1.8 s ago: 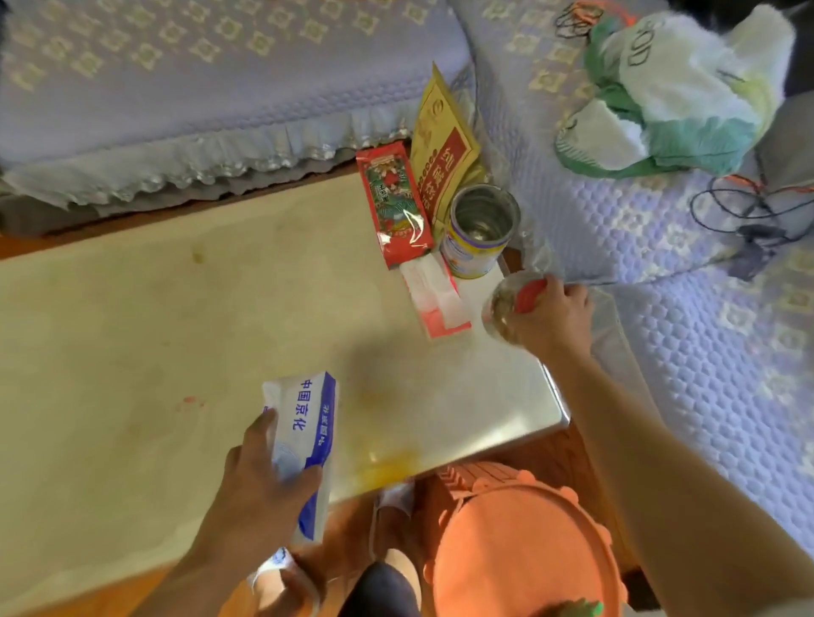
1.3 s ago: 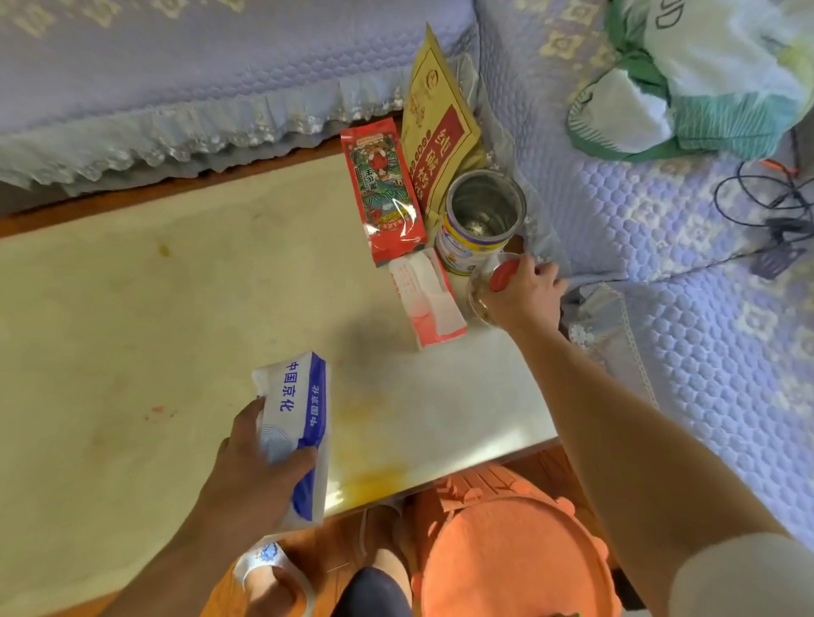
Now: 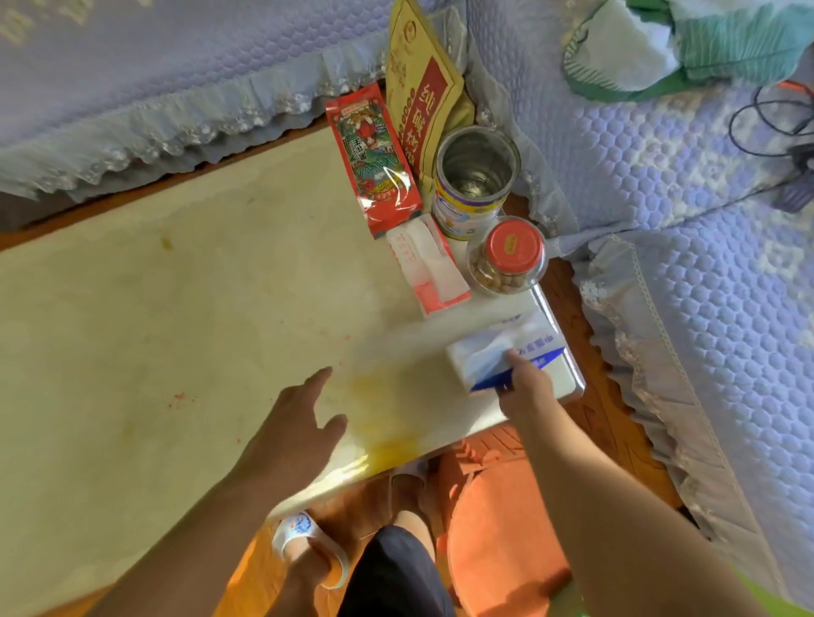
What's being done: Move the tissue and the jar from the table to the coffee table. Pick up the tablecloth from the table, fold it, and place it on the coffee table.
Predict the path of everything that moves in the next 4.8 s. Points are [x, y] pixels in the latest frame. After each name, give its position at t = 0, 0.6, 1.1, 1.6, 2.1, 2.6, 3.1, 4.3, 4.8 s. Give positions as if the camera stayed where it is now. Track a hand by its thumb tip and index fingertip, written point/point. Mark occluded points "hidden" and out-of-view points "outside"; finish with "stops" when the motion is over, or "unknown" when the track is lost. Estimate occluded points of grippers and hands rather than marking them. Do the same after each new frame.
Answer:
white and blue tissue pack: [506, 350] [482, 334] hidden hidden hidden hidden hidden hidden hidden
left hand: [340, 409]/[325, 359] [253, 524]/[242, 476] outside unknown
right hand: [502, 351]/[506, 353] [477, 453]/[484, 420] outside outside unknown

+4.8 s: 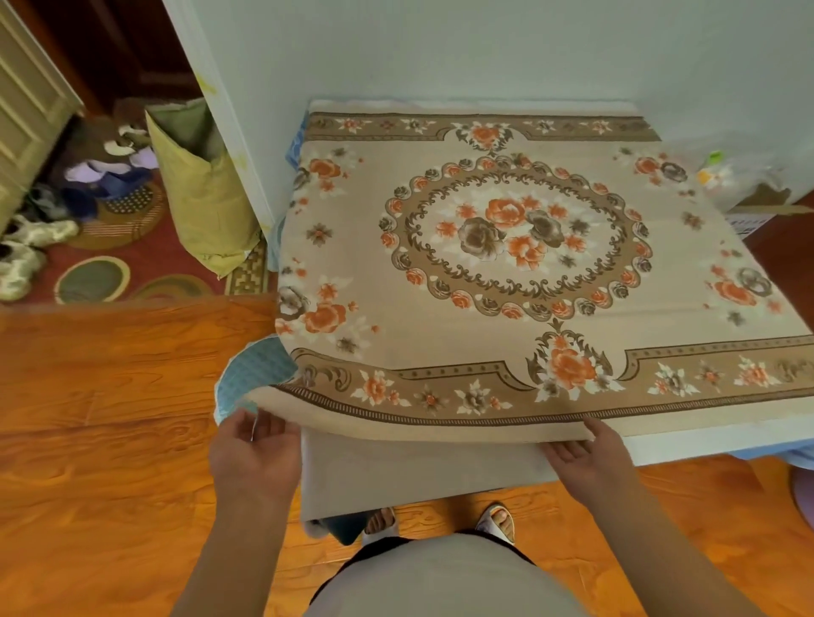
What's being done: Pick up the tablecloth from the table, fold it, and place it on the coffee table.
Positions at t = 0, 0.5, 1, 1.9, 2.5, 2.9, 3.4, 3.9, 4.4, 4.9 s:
beige floral tablecloth: [514, 237] [516, 236] [529, 265] [522, 291] [518, 300] [565, 370] outside hidden hidden hidden
left hand: [262, 403]/[263, 393] [263, 383]/[284, 381] [231, 473]/[251, 460] [530, 538]/[525, 474] [483, 532]/[503, 520] [454, 604]/[466, 573] outside unknown
right hand: [575, 413]/[559, 421] [571, 413]/[560, 415] [604, 477]/[599, 468] [730, 491]/[716, 487] outside/[813, 473] outside unknown

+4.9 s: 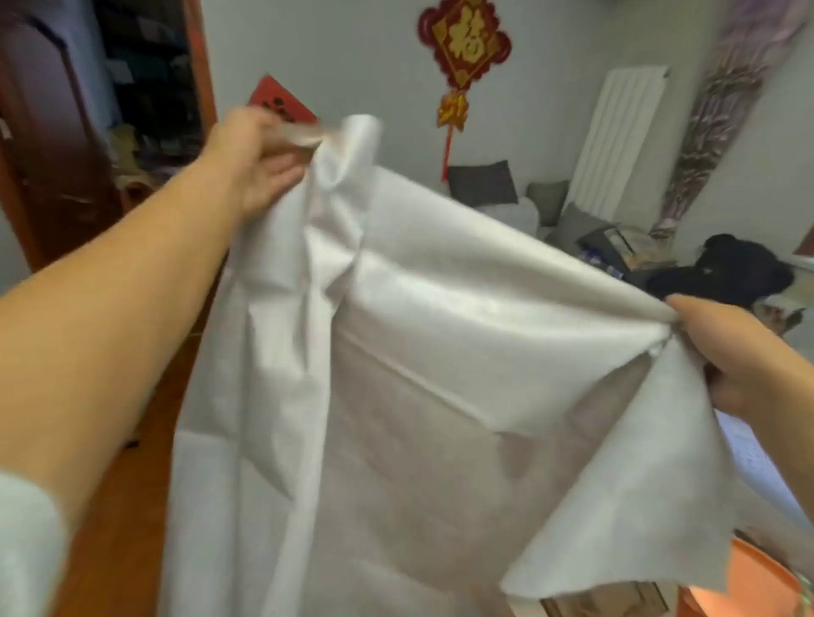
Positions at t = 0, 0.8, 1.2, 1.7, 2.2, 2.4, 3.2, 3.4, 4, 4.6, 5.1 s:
beige floral tablecloth: [426, 420] [489, 469] [505, 482] [520, 485] [542, 485] [555, 475] [592, 478] [575, 489] [540, 471] [557, 222] [658, 344]
left hand: [303, 143]/[305, 142] [583, 556]/[502, 548] [580, 550]/[513, 571] [562, 536]/[552, 540] [612, 530]/[609, 517] [629, 504]/[633, 503] [519, 589]/[516, 576] [563, 593]/[520, 595] [411, 454]/[409, 452] outside [561, 279]/[581, 284]
right hand: [651, 305]/[640, 324] [575, 397]/[585, 396] [572, 405]/[558, 404] [629, 411]/[601, 408] [635, 423]/[624, 412] [648, 522]/[602, 478] [669, 400]/[659, 400] [657, 444]/[668, 446] [576, 379]/[565, 370] [736, 43]/[754, 24] [724, 265]/[729, 254]

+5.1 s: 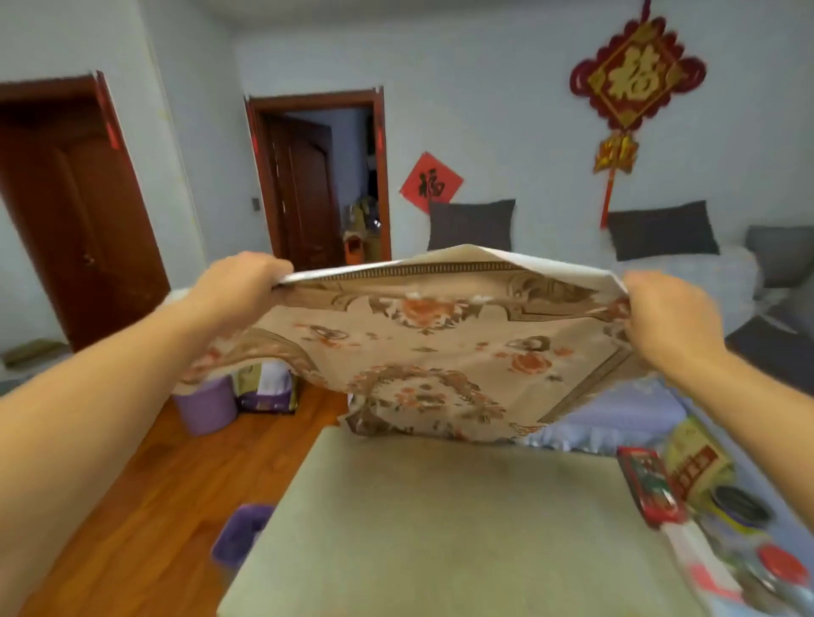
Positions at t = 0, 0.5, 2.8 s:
beige floral tablecloth: [420, 375] [412, 588] [387, 516]
left hand: [281, 291]/[274, 293] outside [241, 495]/[239, 482]
right hand: [638, 321]/[639, 307] outside [560, 493]/[554, 494]

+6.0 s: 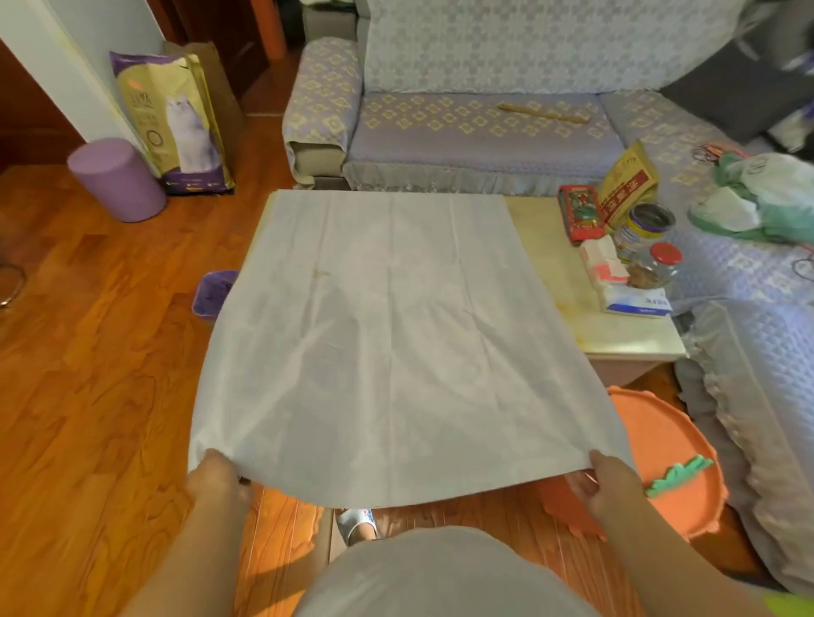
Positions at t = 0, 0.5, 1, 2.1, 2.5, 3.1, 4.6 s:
beige floral tablecloth: [394, 343] [395, 317] [395, 285] [382, 184] [391, 242] [391, 230] [388, 233]

